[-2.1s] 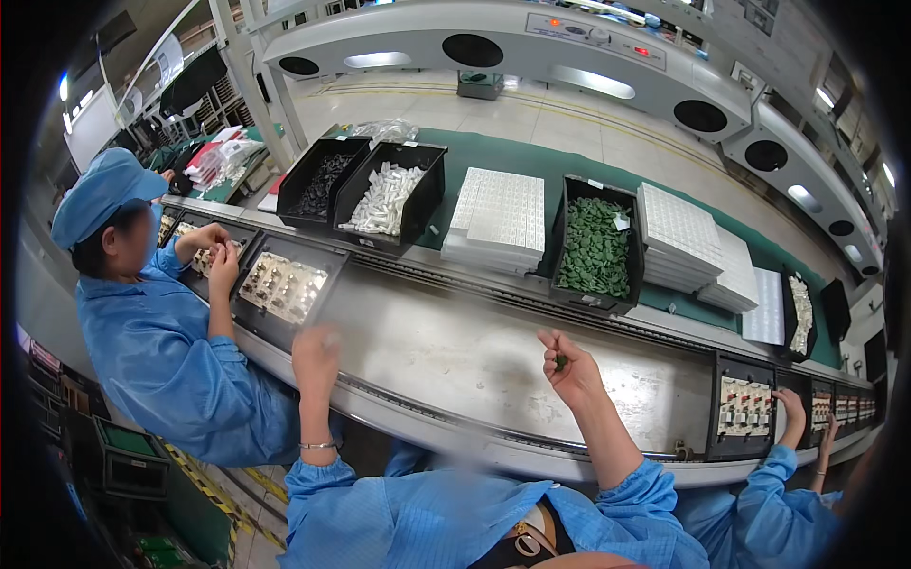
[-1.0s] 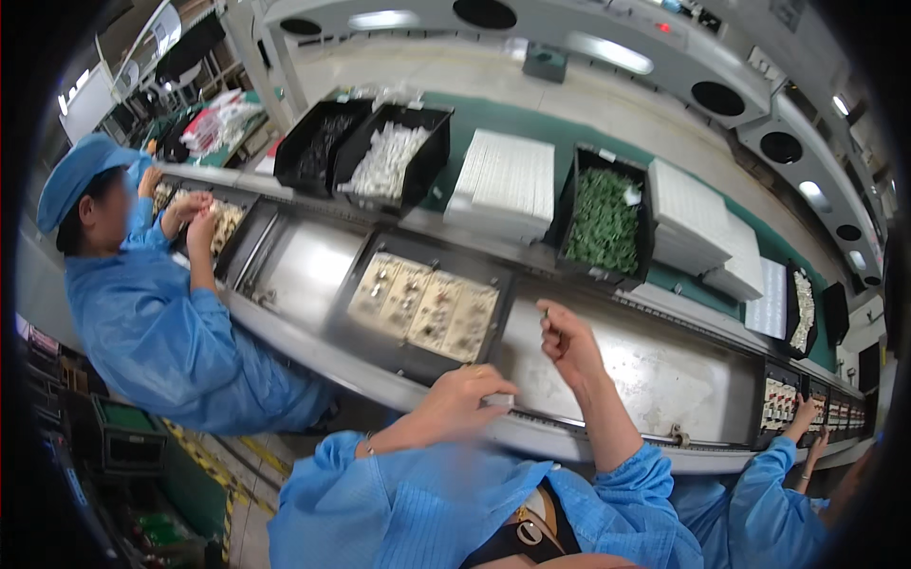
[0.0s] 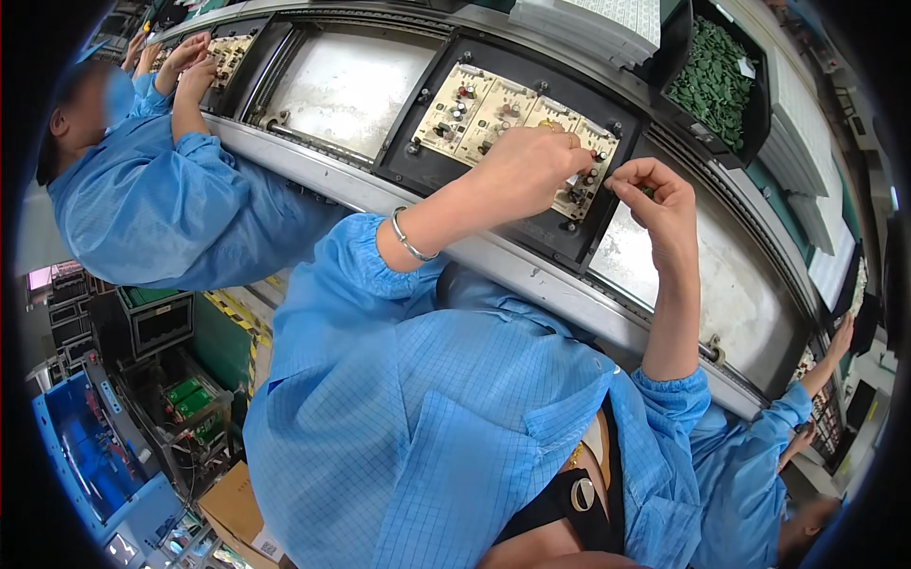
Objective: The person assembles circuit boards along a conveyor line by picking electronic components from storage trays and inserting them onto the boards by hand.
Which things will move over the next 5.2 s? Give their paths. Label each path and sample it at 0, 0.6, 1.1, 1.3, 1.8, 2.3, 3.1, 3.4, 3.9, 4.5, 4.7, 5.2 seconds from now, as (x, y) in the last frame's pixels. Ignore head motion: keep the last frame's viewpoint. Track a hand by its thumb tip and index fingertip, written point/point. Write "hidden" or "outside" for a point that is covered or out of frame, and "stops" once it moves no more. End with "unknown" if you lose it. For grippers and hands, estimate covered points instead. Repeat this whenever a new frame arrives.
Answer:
handful of green disc components: (641, 189) hidden hidden hidden (619, 176) (592, 178) (583, 184) (605, 148) (590, 151) (572, 154) (566, 155) (545, 157)
left hand: (561, 173)/(579, 170) (561, 178)/(584, 155) (549, 170)/(570, 146) (555, 178)/(580, 157) (556, 179)/(577, 163) (507, 148)/(522, 136) (515, 151)/(541, 136) (517, 153)/(543, 137) (524, 161)/(546, 146) outside outside outside
right hand: (616, 188)/(616, 174) (608, 140)/(606, 132) (584, 137)/(589, 129) (606, 121)/(607, 113) (621, 175)/(618, 164) (601, 190)/(600, 176) (593, 182)/(594, 171) (605, 154)/(604, 145) (628, 133)/(614, 116) (575, 157)/(579, 136) (568, 163)/(572, 152) (557, 158)/(556, 146)

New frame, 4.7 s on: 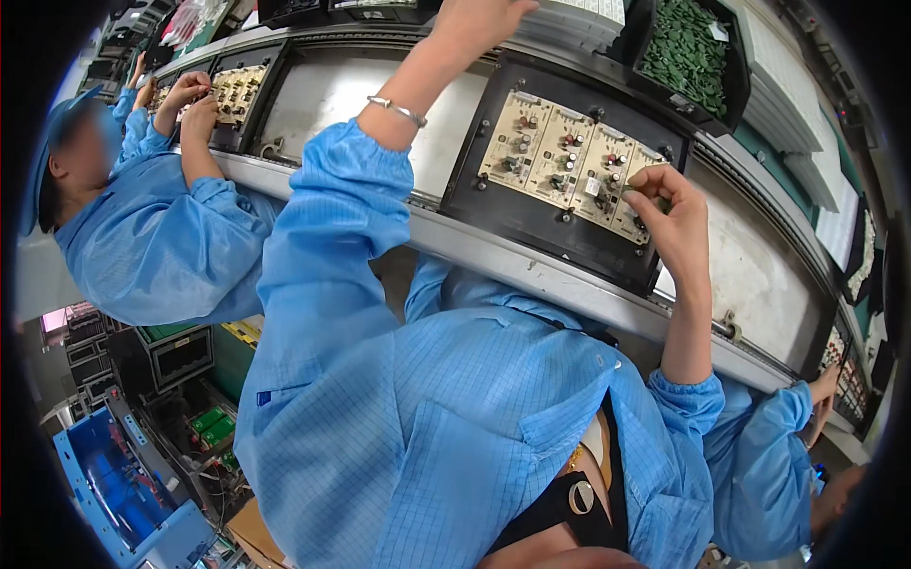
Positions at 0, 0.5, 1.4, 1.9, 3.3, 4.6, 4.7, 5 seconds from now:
handful of green disc components: (628, 189) (608, 191) hidden hidden (576, 177) (569, 165) (569, 165) (544, 166)
left hand: (527, 5)/outside outside (551, 174)/(568, 153) (525, 158)/(531, 143) (513, 154)/(536, 138) (519, 160)/(539, 147) (518, 160)/(537, 148) (517, 128)/(531, 116)
right hand: (630, 197)/(633, 186) (619, 192)/(617, 180) (656, 151)/(650, 135) (620, 163)/(609, 150) (586, 174)/(586, 166) (572, 172)/(571, 159) (572, 172)/(570, 159) (554, 167)/(551, 156)

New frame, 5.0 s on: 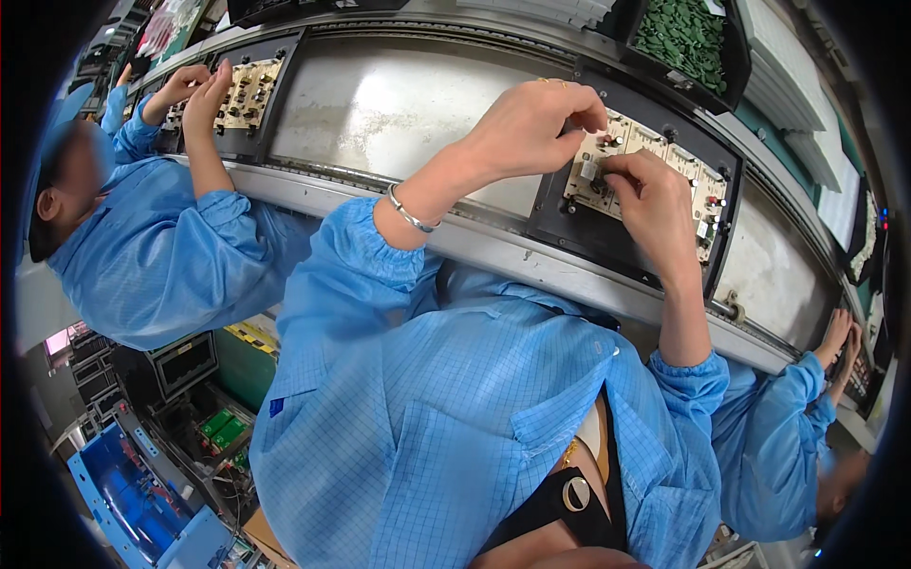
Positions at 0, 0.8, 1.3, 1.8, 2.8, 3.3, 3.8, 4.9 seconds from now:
black carrier with circuit boards: (643, 179) (643, 179) (648, 175) (690, 191) (655, 162) stops
small white block components: hidden hidden hidden hidden hidden outside (325, 74) (264, 155)
left hand: (582, 137)/(597, 125) (561, 116)/(574, 110) (538, 110)/(553, 102) (504, 106)/(511, 98) outside outside (353, 81)/(337, 66) (291, 171)/(281, 152)
right hand: (614, 178)/(610, 166) (606, 168)/(603, 153) (532, 196)/(538, 193) (620, 190)/(624, 188) (514, 154)/(518, 142) (507, 148)/(508, 144) (508, 150)/(509, 137) outside

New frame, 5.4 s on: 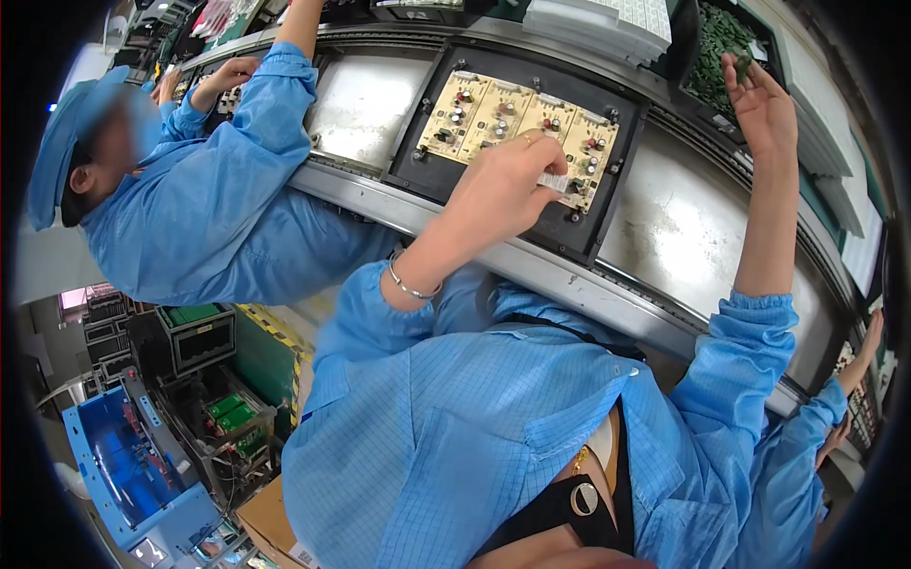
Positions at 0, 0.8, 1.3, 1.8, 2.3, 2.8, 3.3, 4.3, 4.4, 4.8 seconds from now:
small white block components: (554, 182) (579, 173) (574, 174) stops
handful of green disc components: (742, 68) (720, 126) (673, 150) (640, 150) (618, 173) (592, 178) (600, 170) (615, 154) (620, 154) (613, 164)
left hand: (558, 194)/(557, 172) (567, 181)/(584, 164) (566, 181)/(579, 170) (566, 181)/(576, 167) (521, 155)/(535, 142) (520, 157)/(539, 152) (503, 114)/(516, 92) (555, 5)/outside (549, 2)/outside (496, 108)/(496, 90)
right hand: (750, 60)/(735, 52) (728, 144)/(704, 116) (680, 143)/(665, 126) (642, 151)/(634, 138) (611, 179)/(608, 160) (603, 180)/(600, 169) (603, 184)/(600, 175) (612, 139)/(597, 117) (617, 132)/(596, 119) (610, 130)/(587, 120)

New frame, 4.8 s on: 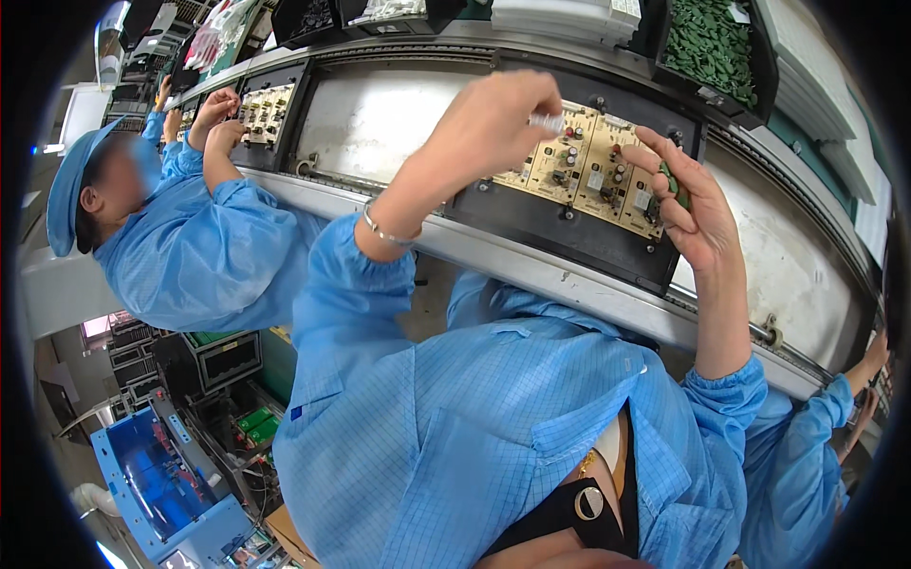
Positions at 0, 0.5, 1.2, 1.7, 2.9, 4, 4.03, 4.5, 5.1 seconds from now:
small white block components: (547, 124) (546, 165) stops
handful of green disc components: (670, 182) (650, 173) (617, 182) (614, 192) (628, 136) hidden hidden (607, 140) (554, 160)
left hand: (552, 126)/(550, 106) (541, 172)/(553, 156) (496, 154)/(507, 137) (483, 157)/(498, 139) (527, 77)/(535, 61) (519, 85)/(527, 77) (519, 85)/(527, 78) (516, 88)/(523, 79) (503, 80)/(511, 74)
right hand: (669, 148)/(639, 134) (642, 153)/(625, 141) (626, 185)/(622, 170) (621, 184)/(622, 175) (630, 142)/(609, 106) (586, 173)/(585, 164) (585, 172)/(585, 164) (601, 142)/(592, 119) (563, 169)/(557, 153)

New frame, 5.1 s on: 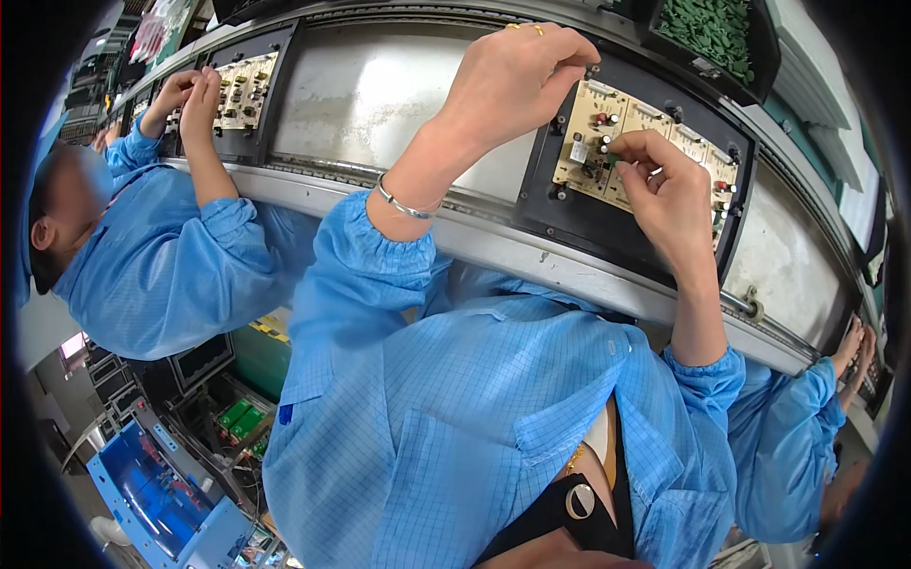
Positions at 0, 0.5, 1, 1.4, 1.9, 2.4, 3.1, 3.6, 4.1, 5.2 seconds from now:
black carrier with circuit boards: (641, 159) (641, 159) (641, 159) (656, 153) (675, 157) (476, 59) stops
black carrier with circuit boards: (242, 92) (242, 92) (242, 92) (242, 92) (242, 92) (242, 92) (242, 92) (242, 92) (242, 92) (200, 91)
small white block components: hidden hidden hidden hidden hidden hidden hidden outside (245, 115) (171, 175)
handful of green disc components: (613, 158) (594, 161) hidden hidden hidden hidden hidden hidden hidden hidden
handful of green disc components: hidden hidden hidden hidden hidden hidden hidden outside outside (219, 44)
left hand: (578, 64)/(587, 59) (567, 60)/(575, 52) (557, 62)/(567, 54) (537, 58)/(548, 42) (467, 53)/(472, 40) (455, 57)/(461, 44) outside outside (257, 118)/(247, 100) (174, 180)/(172, 156)
right hand: (622, 169)/(617, 151) (610, 159)/(607, 145) (604, 162)/(605, 146) (517, 203)/(517, 177) (594, 145)/(609, 149) outside outside outside outside (217, 38)/(226, 34)

